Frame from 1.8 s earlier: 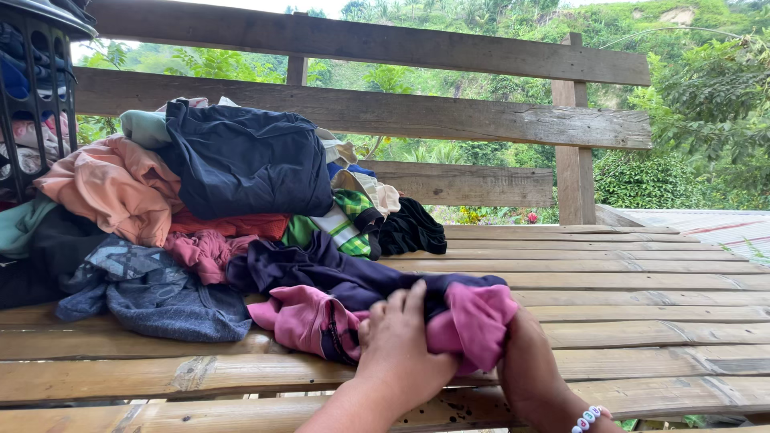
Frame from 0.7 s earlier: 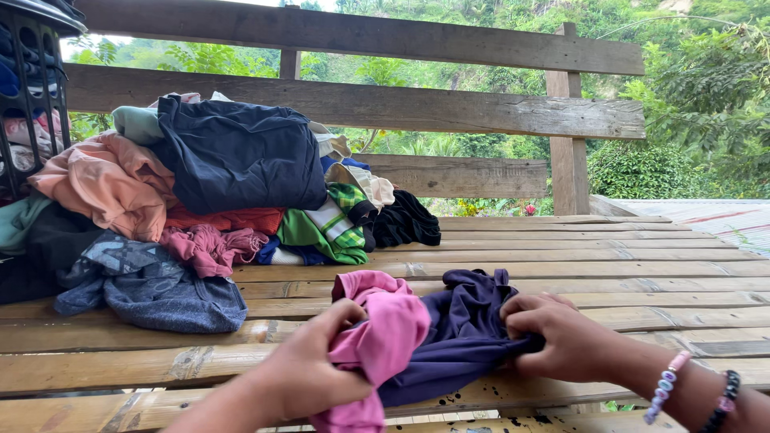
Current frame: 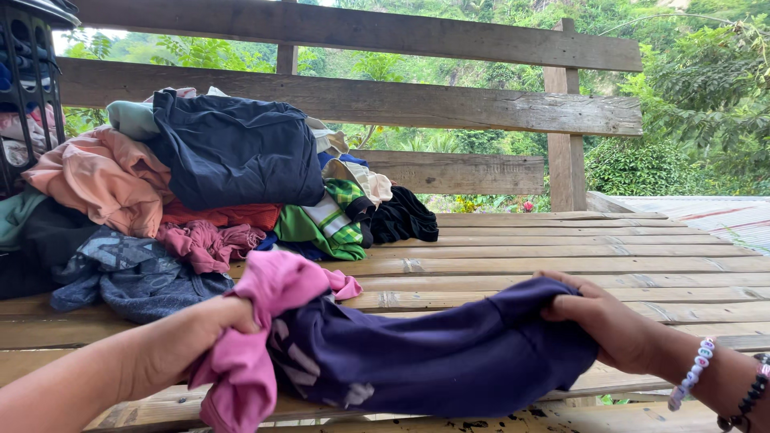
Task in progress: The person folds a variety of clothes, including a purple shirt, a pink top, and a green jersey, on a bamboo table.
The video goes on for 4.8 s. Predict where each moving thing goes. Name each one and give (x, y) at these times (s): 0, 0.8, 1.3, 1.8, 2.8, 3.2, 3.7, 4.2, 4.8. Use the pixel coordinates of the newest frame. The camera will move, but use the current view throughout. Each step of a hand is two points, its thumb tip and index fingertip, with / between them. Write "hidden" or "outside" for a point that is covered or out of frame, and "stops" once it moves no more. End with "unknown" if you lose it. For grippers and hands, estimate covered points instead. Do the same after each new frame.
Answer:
purple shirt with pink sleeves: (403, 355) (391, 345) (393, 337) (395, 335) (375, 305) (380, 309) (374, 307) (380, 341) (384, 344)
left hand: (255, 323)/(264, 334) (284, 347)/(292, 331) (298, 288)/(296, 274) (247, 239)/(283, 243) (312, 260)/(275, 253) (309, 343)/(303, 333) (256, 203)/(292, 242) (286, 351)/(291, 327) (275, 309)/(281, 279)
right hand: (549, 312)/(523, 298) (488, 355)/(479, 289) (505, 314)/(504, 318) (555, 293)/(547, 297) (513, 289)/(523, 270) (496, 307)/(495, 297) (550, 233)/(528, 242) (527, 287)/(525, 285) (535, 308)/(536, 310)

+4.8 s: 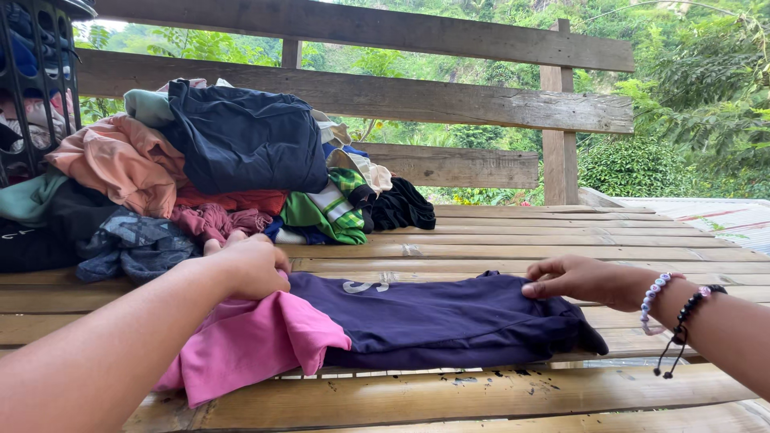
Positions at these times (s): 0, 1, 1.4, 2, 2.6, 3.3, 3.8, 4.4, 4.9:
purple shirt with pink sleeves: (385, 325) (378, 321) (384, 287) (381, 303) (399, 304) (401, 318) (368, 305) (375, 331) (396, 321)
left hand: (282, 290)/(287, 262) (275, 247)/(271, 249) (280, 187)/(289, 200) (317, 391)/(320, 375) (348, 336)/(349, 296) (329, 347)/(323, 305) (314, 323)/(304, 294) (299, 380)/(316, 366) (320, 308)/(324, 286)
right hand: (529, 292)/(530, 295) (535, 265)/(534, 269) (533, 211)/(523, 221) (516, 277)/(512, 279) (524, 302)/(517, 287) (529, 337)/(494, 303) (482, 284)/(484, 258) (569, 339)/(565, 335) (536, 265)/(532, 266)

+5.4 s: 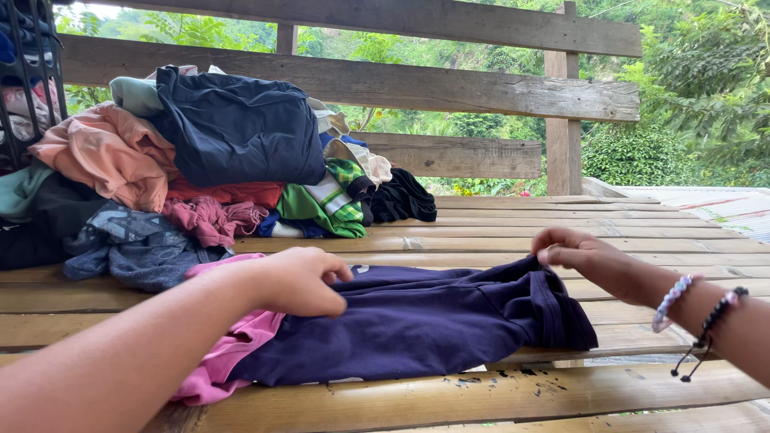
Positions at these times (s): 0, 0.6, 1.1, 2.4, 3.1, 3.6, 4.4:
purple shirt with pink sleeves: (391, 327) (411, 329) (413, 335) (408, 321) (396, 324) stops
left hand: (332, 311)/(339, 284) (392, 310)/(387, 296) (401, 337)/(385, 327) (382, 293)/(332, 310) (356, 327)/(334, 297) (309, 288)/(308, 285) (326, 329)/(325, 301)
right hand: (544, 263)/(536, 264) (567, 296)/(581, 293) (568, 269)/(565, 298) (569, 300)/(569, 297) (519, 317)/(506, 292) (543, 303)/(533, 289) (531, 317)/(526, 301)

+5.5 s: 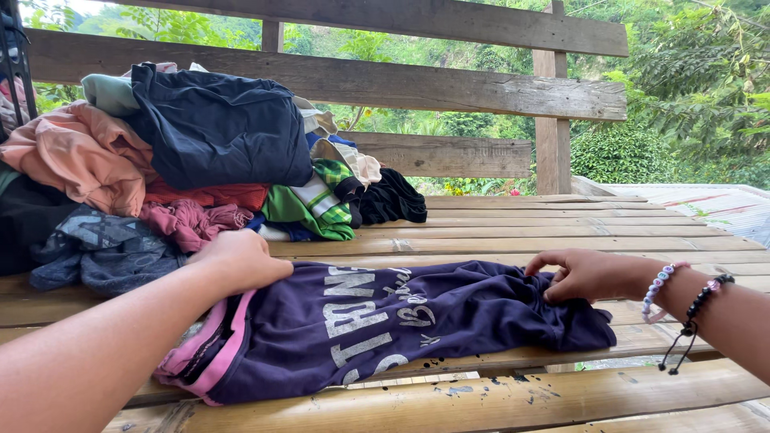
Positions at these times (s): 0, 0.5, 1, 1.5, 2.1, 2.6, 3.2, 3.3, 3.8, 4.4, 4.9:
purple shirt with pink sleeves: (385, 322) (383, 319) (394, 320) (395, 322) (392, 337) (397, 338) (390, 327) (390, 334) (380, 332) (346, 329) (346, 327)
left hand: (289, 271)/(262, 273) (264, 227)/(251, 233) (315, 263)/(318, 245) (252, 274)/(247, 258) (322, 283)/(315, 275) (341, 279)/(351, 264) (405, 320)/(378, 287) (406, 326)/(373, 286) (387, 320)/(356, 261) (471, 366)/(460, 369) (488, 370)/(489, 342)
right hand: (545, 298)/(530, 281) (528, 294)/(531, 290) (520, 281)/(517, 282) (540, 297)/(530, 290) (526, 290)/(529, 297) (511, 276)/(509, 265) (482, 317)/(484, 282) (483, 320)/(483, 282) (466, 329)/(457, 273) (492, 274)/(497, 250) (524, 245)/(527, 257)

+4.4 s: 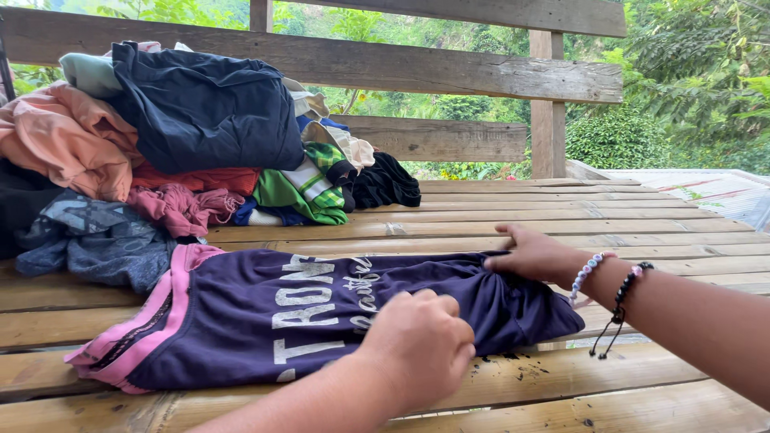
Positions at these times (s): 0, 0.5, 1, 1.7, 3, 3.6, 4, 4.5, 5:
purple shirt with pink sleeves: (343, 313) (343, 310) (359, 302) (407, 308) (391, 311) (402, 313) (364, 296) (332, 300) (342, 290)
left hand: (468, 348)/(456, 351) (485, 352)/(486, 325) (465, 324)/(454, 309) (322, 257)/(301, 254) (293, 268)/(280, 245) (401, 308)/(387, 276) (400, 315)/(383, 279) (423, 298)/(412, 259) (370, 275)/(361, 235)
right hand: (489, 259)/(494, 235) (522, 230)/(525, 242) (539, 267)/(531, 222) (530, 273)/(522, 272) (504, 264)/(529, 243) (532, 262)/(554, 237) (474, 121)/(438, 149) (430, 313)/(413, 249) (447, 307)/(397, 245)

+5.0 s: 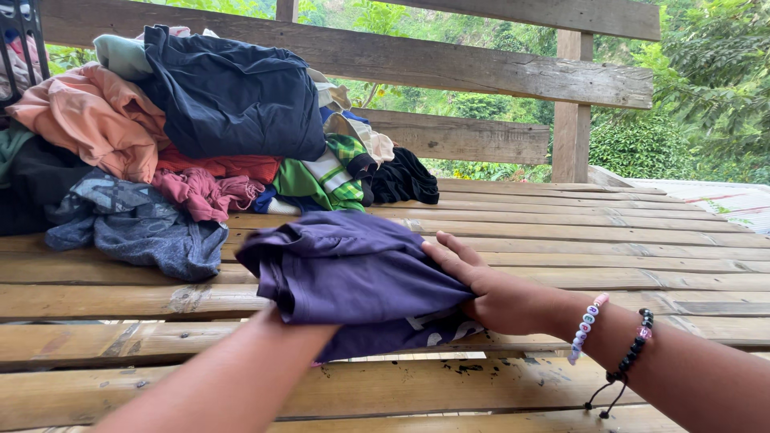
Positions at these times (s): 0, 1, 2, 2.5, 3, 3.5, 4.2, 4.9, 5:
purple shirt with pink sleeves: (361, 283) (399, 294) (399, 271) (419, 292) (453, 273) (424, 288) (435, 301) (421, 298) (422, 292)
left hand: (389, 270)/(382, 230) (308, 293)/(319, 249) (494, 301)/(443, 277) (454, 210)/(466, 242) (342, 146)/(409, 172) (358, 262)/(327, 223) (430, 229)/(404, 262) (404, 265)/(381, 269) (380, 258)/(368, 275)
right hand: (467, 306)/(419, 240) (475, 273)/(469, 281) (446, 191)/(431, 198) (469, 224)/(465, 206) (486, 194)/(472, 202) (477, 254)/(490, 240) (481, 257)/(469, 260) (497, 320)/(457, 292) (509, 312)/(477, 294)

